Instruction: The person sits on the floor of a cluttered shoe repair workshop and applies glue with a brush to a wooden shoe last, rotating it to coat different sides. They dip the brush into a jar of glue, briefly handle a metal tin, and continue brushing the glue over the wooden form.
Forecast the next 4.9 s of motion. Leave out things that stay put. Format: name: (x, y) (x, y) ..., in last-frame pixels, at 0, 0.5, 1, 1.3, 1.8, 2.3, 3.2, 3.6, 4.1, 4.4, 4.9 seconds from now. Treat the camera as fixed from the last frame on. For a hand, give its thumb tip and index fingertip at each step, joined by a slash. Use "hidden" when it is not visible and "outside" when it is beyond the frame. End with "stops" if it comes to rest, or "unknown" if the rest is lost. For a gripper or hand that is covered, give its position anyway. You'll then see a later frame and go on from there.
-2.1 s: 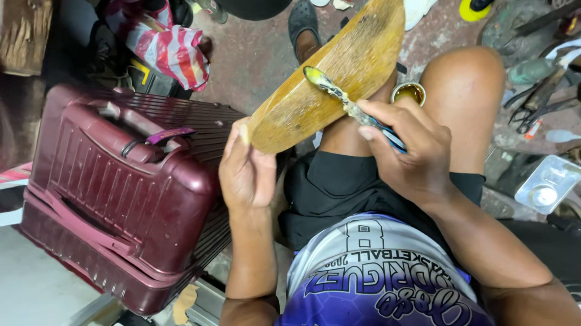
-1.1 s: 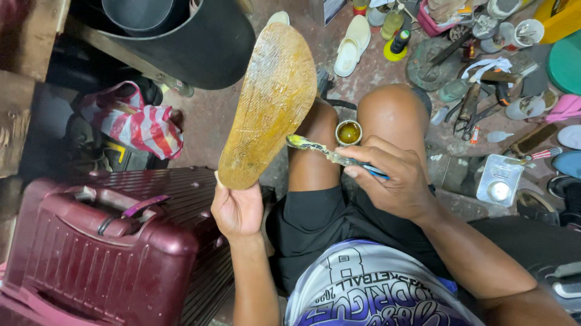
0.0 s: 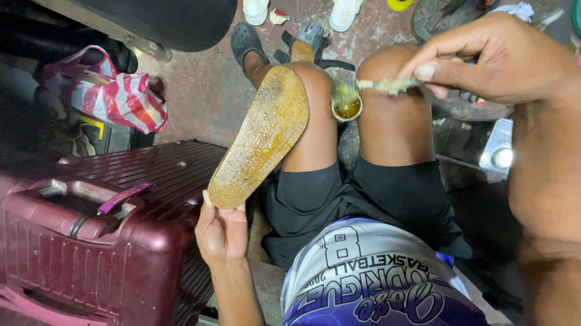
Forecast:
glue-coated tan wooden shoe form: (263, 136) (266, 109) (265, 98) (270, 95) (267, 97) (263, 97) (266, 91) (366, 89) (322, 152) (288, 144) outside
glue-crusted brush with blue handle: (395, 86) (345, 90) (392, 100) (342, 53) (342, 92) (310, 24) (430, 34) (537, 114) (390, 125) (360, 122) outside
small glass jar of amber glue: (346, 107) (346, 107) (346, 107) (346, 107) (346, 107) (346, 107) (346, 107) (346, 107) (346, 107) (332, 112) (438, 4)
left hand: (203, 193)/(214, 176) (209, 171)/(217, 155) (210, 158)/(217, 142) (212, 155)/(221, 141) (212, 156)/(221, 142) (209, 156)/(216, 142) (199, 162)/(210, 139) (222, 162)/(233, 123) (218, 193)/(227, 155) (203, 193)/(212, 157) (199, 38)/(214, 3)
right hand: (419, 77)/(405, 82) (360, 97)/(348, 84) (399, 98)/(383, 90) (357, 65)/(348, 47) (352, 102)/(343, 88) (318, 38)/(315, 23) (458, 55)/(413, 52) (520, 141)/(490, 145) (384, 160)/(411, 123) (368, 153)/(379, 121) outside

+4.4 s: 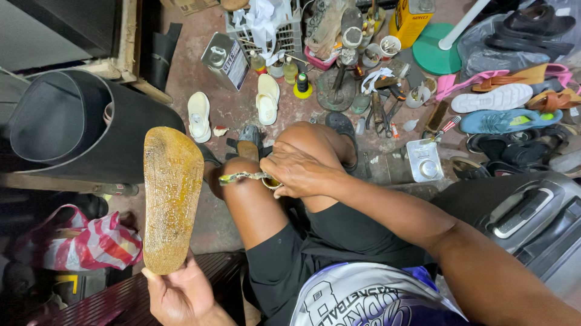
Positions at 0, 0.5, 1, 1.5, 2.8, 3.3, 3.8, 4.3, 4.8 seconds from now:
glue-coated tan wooden shoe form: (171, 199) (148, 78) outside outside hidden hidden hidden (238, 25) (238, 25)
tan wooden shoe form with dark smudges: (234, 4) hidden hidden hidden hidden hidden hidden (124, 86) (113, 178)
glue-crusted brush with blue handle: (261, 177) (324, 58) (380, 29) (353, 29) (349, 36) (351, 39) (357, 27) (288, 92) (237, 140)
small glass jar of amber glue: (271, 181) (302, 85) (356, 89) (339, 91) (339, 86) (340, 85) (337, 72) (292, 128) (256, 159)
left hand: (142, 272)/(149, 242) (116, 160)/(125, 138) (232, 20)/(239, 11) outside unknown
right hand: (278, 197)/(271, 171) (295, 79)/(312, 54) (355, 50)/(368, 47) (331, 46)/(343, 44) (329, 56)/(340, 51) (331, 58)/(342, 55) (331, 49)/(345, 47) (273, 137)/(278, 104) (239, 179)/(235, 142)

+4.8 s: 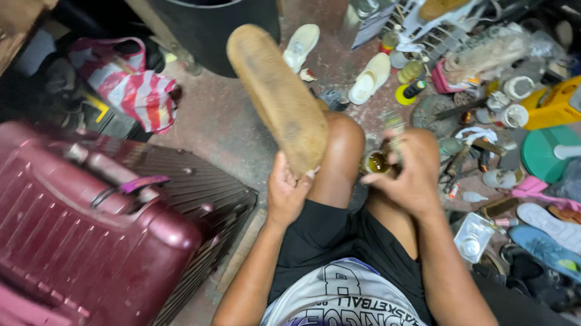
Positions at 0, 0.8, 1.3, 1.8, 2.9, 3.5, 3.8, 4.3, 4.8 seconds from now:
tan wooden shoe form with dark smudges: (280, 98) (343, 140) (329, 166) (318, 189) (282, 171) (266, 165) (281, 165) (293, 187) (274, 195)
glue-crusted brush with blue handle: (395, 140) (398, 61) hidden hidden (426, 221) (414, 204) (462, 226) (402, 216) (335, 195)
small glass jar of amber glue: (379, 163) (366, 183) stops
left hand: (311, 170)/(302, 142) (314, 218)/(316, 185) (273, 191)/(288, 202) (283, 146)/(279, 129) (249, 134)/(245, 107) (223, 121)/(229, 99) (244, 111)/(253, 100) (263, 138)/(277, 119) (243, 147)/(254, 131)
right hand: (365, 178)/(386, 139) (362, 67)/(370, 68) unknown

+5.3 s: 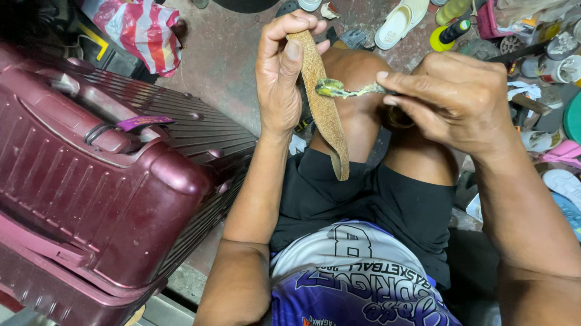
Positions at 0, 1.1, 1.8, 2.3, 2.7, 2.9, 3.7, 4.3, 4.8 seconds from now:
tan wooden shoe form with dark smudges: (321, 104) (321, 103) (321, 103) (320, 101) (320, 100) (321, 100) (321, 96) (329, 97) (319, 87)
glue-crusted brush with blue handle: (377, 89) (378, 81) (372, 90) (359, 108) (380, 76) (372, 83) (441, 124) (418, 117) (404, 116)
left hand: (293, 46)/(305, 31) (294, 48)/(302, 32) (293, 50)/(302, 35) (292, 49)/(298, 39) (291, 46)/(300, 36) (292, 45)/(301, 35) (290, 37)/(300, 25) (299, 32)/(310, 25) (289, 23)/(304, 8)
right hand: (391, 98)/(384, 76) (393, 90)/(389, 66) (387, 99)/(382, 78) (376, 118)/(365, 96) (396, 88)/(394, 62) (388, 96)/(382, 75) (455, 134)/(443, 113) (429, 121)/(434, 113) (570, 117)/(544, 99)

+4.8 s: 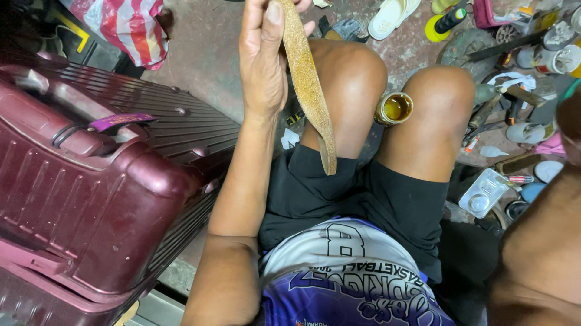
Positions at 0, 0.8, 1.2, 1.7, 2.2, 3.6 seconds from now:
tan wooden shoe form with dark smudges: (307, 81) (312, 91) (311, 89) (308, 93) (307, 93) hidden
glue-crusted brush with blue handle: (398, 111) (367, 111) (346, 99) (350, 94) (371, 59) (400, 148)
left hand: (272, 11)/outside (280, 34)/(287, 37) (277, 28)/(288, 23) (275, 25)/(295, 23) (270, 28)/(289, 20) unknown
right hand: (571, 112)/(544, 93) (388, 113)/(375, 96) (364, 105)/(357, 87) (365, 101)/(360, 83) (388, 73)/(386, 52) (420, 150)/(407, 135)

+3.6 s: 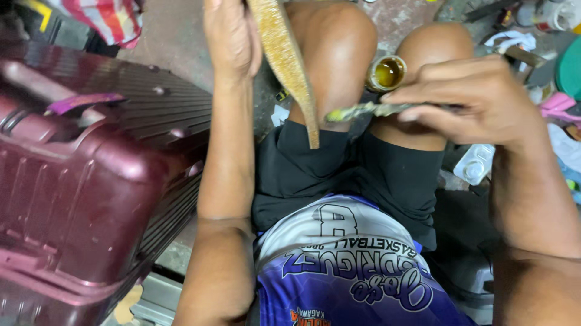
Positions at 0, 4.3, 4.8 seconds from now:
glue-crusted brush with blue handle: (389, 109) (361, 121) (365, 105)
right hand: (410, 110)/(396, 94) (381, 121)/(369, 112) (387, 111)/(376, 98)

